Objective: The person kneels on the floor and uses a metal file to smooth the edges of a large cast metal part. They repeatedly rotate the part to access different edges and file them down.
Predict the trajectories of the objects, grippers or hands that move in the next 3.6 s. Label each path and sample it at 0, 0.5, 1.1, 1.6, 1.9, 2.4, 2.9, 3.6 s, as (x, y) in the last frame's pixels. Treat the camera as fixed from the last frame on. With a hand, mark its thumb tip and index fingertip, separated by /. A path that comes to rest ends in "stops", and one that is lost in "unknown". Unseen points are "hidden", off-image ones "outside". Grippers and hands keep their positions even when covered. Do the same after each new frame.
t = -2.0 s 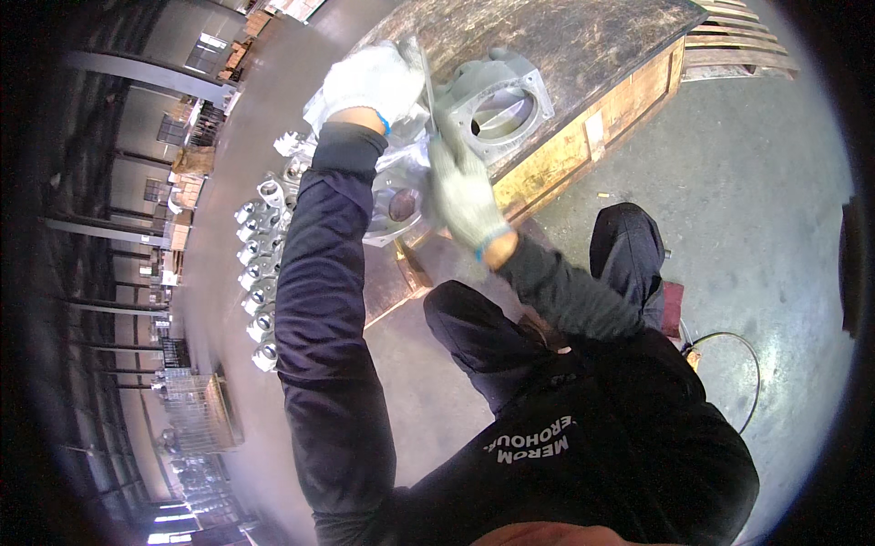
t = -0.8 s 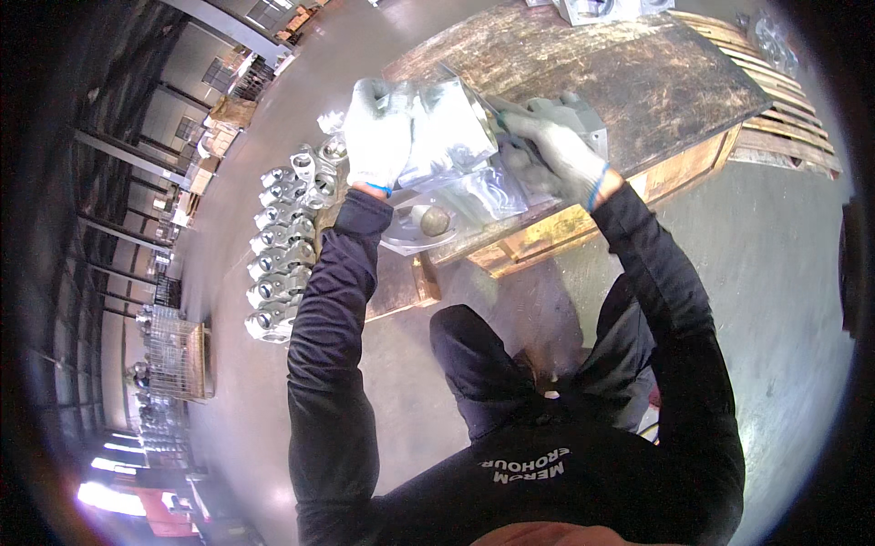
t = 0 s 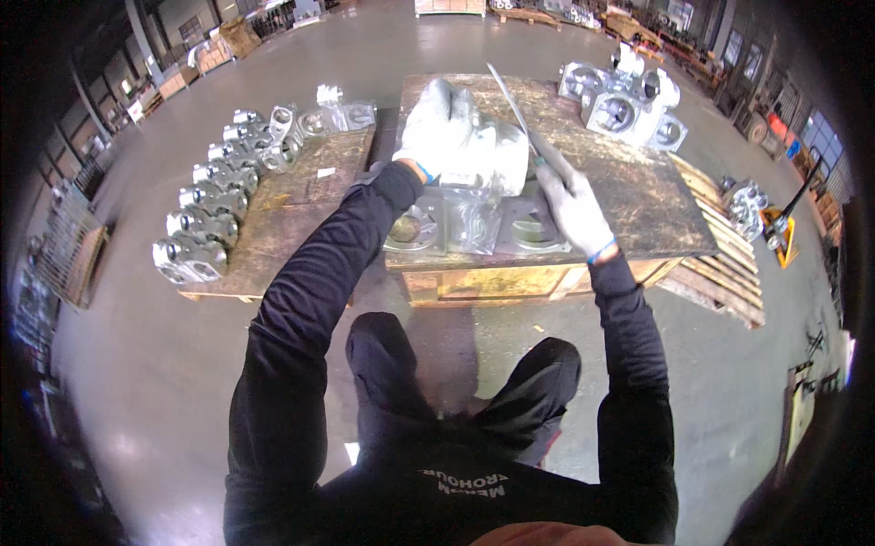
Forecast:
large silver metal casting: (468, 194) (454, 205) (422, 237) (422, 245) (421, 243) (423, 243) (425, 239) (430, 239)
metal hand file: (514, 109) (525, 110) (466, 213) (458, 235) (444, 243) (464, 223) (454, 215) (452, 215)
left hand: (460, 100)/(453, 95) (446, 146)/(463, 148) (478, 318)/(475, 305) (483, 324)/(477, 316) (483, 313)/(480, 305) (478, 308)/(474, 300) (476, 304)/(475, 295) (471, 285)/(469, 276)
right hand: (548, 182)/(538, 153) (566, 168)/(567, 144) (493, 195)/(496, 186) (507, 212)/(501, 201) (501, 222)/(482, 217) (515, 215)/(500, 196) (511, 211)/(509, 186) (521, 216)/(505, 189)

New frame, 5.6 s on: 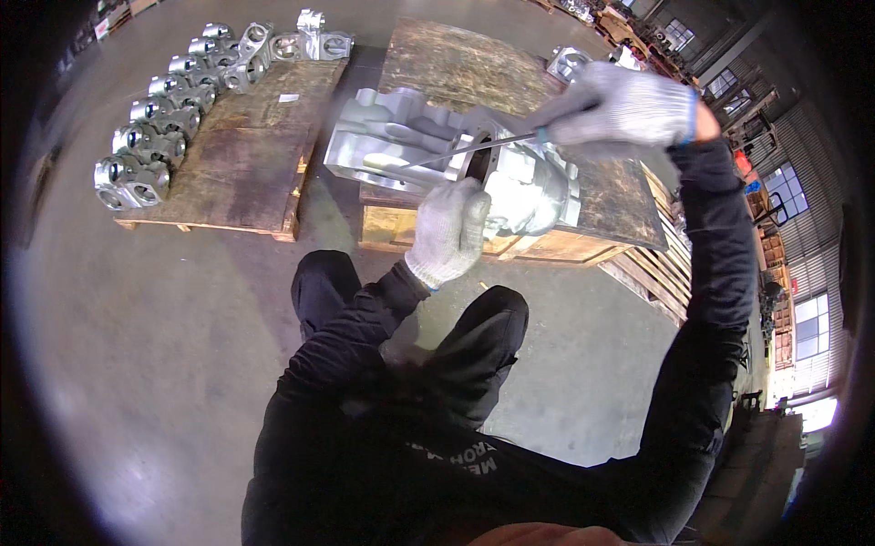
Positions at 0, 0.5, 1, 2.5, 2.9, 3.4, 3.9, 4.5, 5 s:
large silver metal casting: (451, 161) (453, 156) (461, 159) (457, 139) (457, 140) (452, 144) (454, 142) (458, 136) (471, 146)
metal hand file: (479, 146) (492, 123) (494, 87) (499, 54) (485, 56) (506, 82) (467, 97) (511, 67) (505, 86)
left hand: (485, 199)/(480, 189) (486, 174)/(479, 169) (490, 121)/(484, 125) (513, 27)/(500, 12) (515, 31)/(506, 13) (511, 35)/(504, 15) (495, 41)/(491, 18) (337, 124)/(325, 116) (377, 155)/(351, 149)
right hand: (565, 151)/(536, 126) (576, 122)/(559, 103) (559, 99)/(546, 78) (538, 84)/(531, 72) (540, 81)/(546, 74) (551, 87)/(538, 71) (539, 130)/(513, 104) (555, 84)/(545, 69) (563, 97)/(550, 83)

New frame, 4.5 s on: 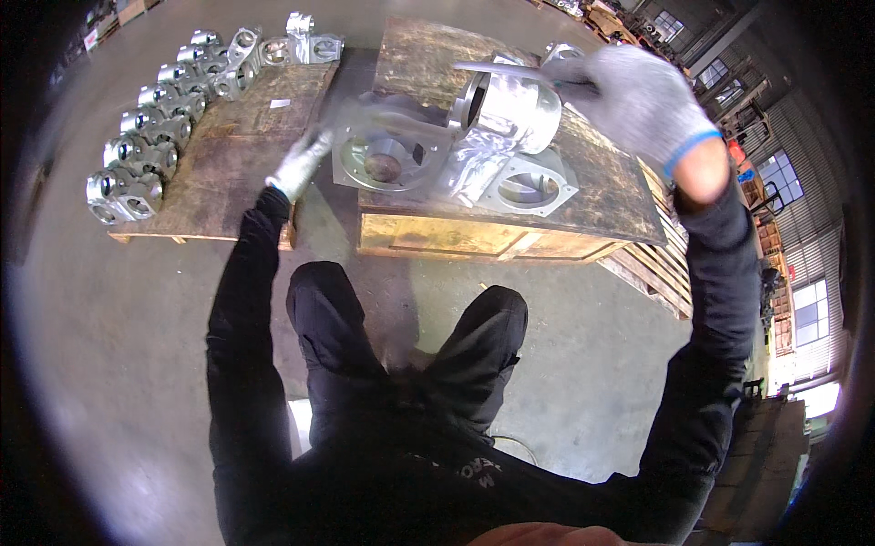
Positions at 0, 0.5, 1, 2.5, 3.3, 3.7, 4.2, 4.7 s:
large silver metal casting: (459, 143) (472, 154) (477, 166) (486, 188) (498, 180) (500, 171) (490, 173) (482, 174)
metal hand file: (513, 71) (507, 90) (553, 135) (521, 149) (505, 161) (496, 169) (490, 176) (485, 147)
left hand: (332, 131)/(318, 123) (374, 163)/(346, 156) (385, 174)/(352, 168) (384, 203)/(360, 153) (377, 208)/(356, 157) (374, 214)/(354, 157) (373, 212)/(357, 159) (384, 205)/(354, 159)
right hand: (559, 88)/(547, 72) (567, 101)/(553, 86) (604, 167)/(584, 144) (579, 223)/(561, 194) (545, 231)/(529, 202) (529, 227)/(517, 197) (504, 237)/(507, 211) (497, 228)/(502, 203)

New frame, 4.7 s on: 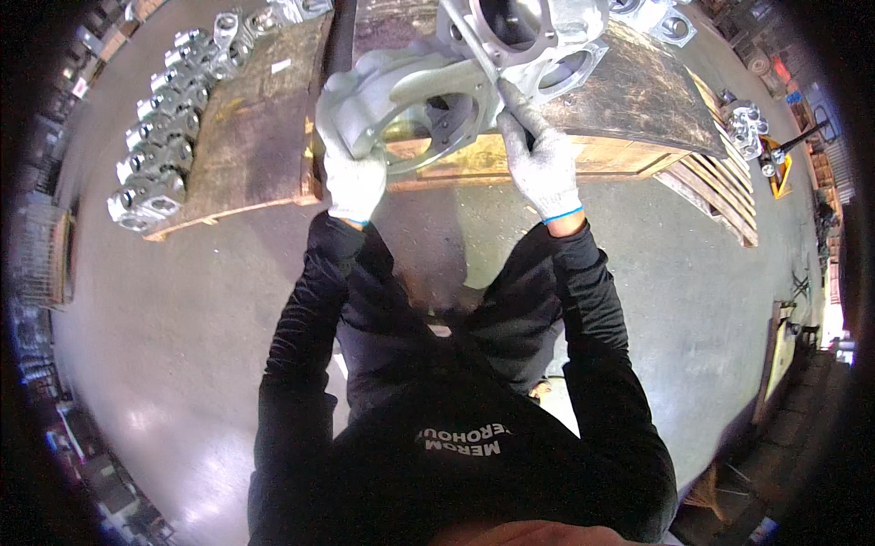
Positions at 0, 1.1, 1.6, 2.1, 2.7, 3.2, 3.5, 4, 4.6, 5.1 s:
large silver metal casting: (465, 71) (467, 64) (461, 62) (467, 60) (467, 62) (459, 63) (439, 62) (444, 64) stops
metal hand file: (473, 44) (413, 47) (412, 99) (350, 79) (347, 114) (310, 122) (452, 83) (498, 88) (517, 72) (530, 75)
left hand: (372, 135)/(320, 95) (387, 139)/(326, 92) (389, 135)/(326, 96) (392, 136)/(330, 93) (394, 126)/(346, 106) (380, 147)/(320, 128) (449, 171)/(454, 167) (500, 59)/(530, 107) (516, 55)/(535, 77) (513, 47)/(532, 81)
right hand: (511, 138)/(513, 107) (454, 145)/(456, 103) (446, 165)/(444, 125) (412, 165)/(404, 122) (412, 174)/(389, 144) (376, 175)/(360, 143) (504, 175)/(498, 132) (555, 122)/(537, 90) (563, 87)/(545, 70) (559, 82)/(542, 62)

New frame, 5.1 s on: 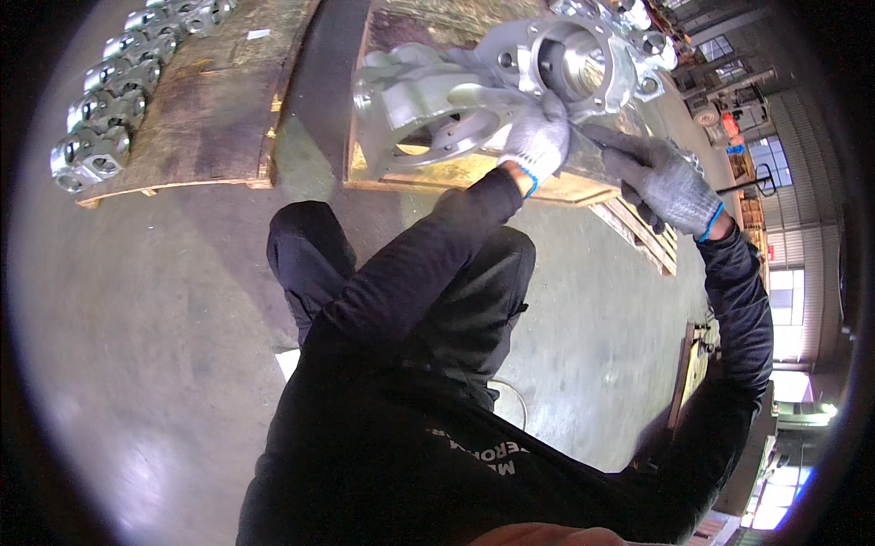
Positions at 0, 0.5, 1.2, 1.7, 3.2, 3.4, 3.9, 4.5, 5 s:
metal hand file: (580, 132) (580, 120) (456, 63) (467, 61) (403, 66) (412, 58) (399, 61) (410, 66) (380, 58)
left hand: (553, 95)/(549, 124) (551, 82)/(550, 107) (422, 101)/(406, 70) (427, 97)/(416, 74) (421, 107)/(386, 65) (409, 144)/(361, 98) (402, 152)/(371, 110) (400, 143)/(371, 108) (400, 144)/(368, 104)
right hand: (607, 149)/(588, 123) (625, 164)/(609, 123) (487, 49)/(501, 52) (489, 46)/(502, 60) (434, 72)/(426, 54) (430, 46)/(429, 46) (426, 56)/(428, 51) (445, 76)/(443, 58) (419, 49)/(425, 54)

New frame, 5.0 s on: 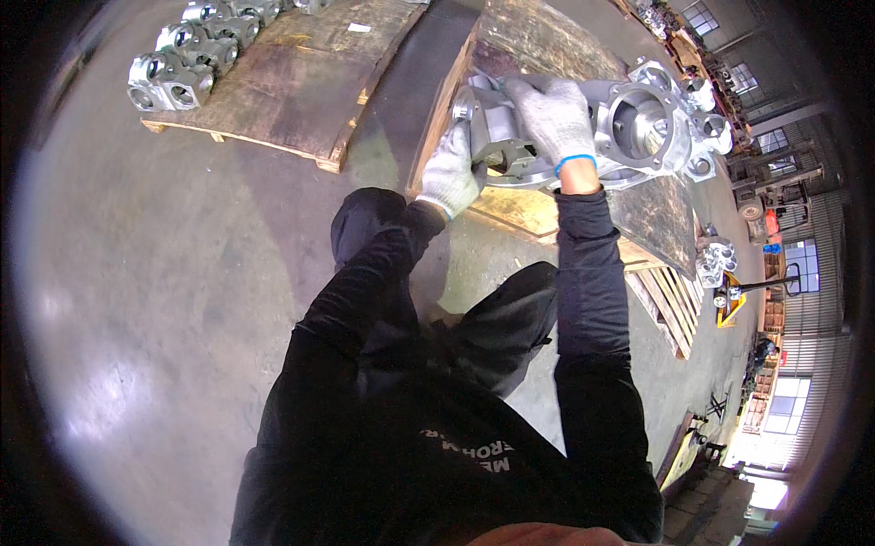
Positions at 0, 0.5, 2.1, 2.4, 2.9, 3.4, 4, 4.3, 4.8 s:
large silver metal casting: (563, 134) (563, 129) (560, 134) (555, 123) stops
metal hand file: (489, 82) (500, 88) (471, 77) (493, 49) (469, 50) (476, 56) (466, 60) (464, 64) (478, 58)
left hand: (480, 163)/(461, 120) (480, 164)/(461, 124) (482, 166)/(465, 120) (475, 127)/(459, 89) (471, 126)/(460, 94) (473, 127)/(461, 90) (473, 128)/(460, 91) (473, 128)/(459, 93) (468, 139)/(444, 99)
right hand: (525, 84)/(525, 89) (513, 84)/(516, 87) (504, 85)/(498, 76) (528, 57)/(525, 47) (510, 53)/(501, 46) (515, 53)/(509, 47) (521, 63)/(498, 53) (529, 67)/(508, 52) (522, 58)/(506, 47)

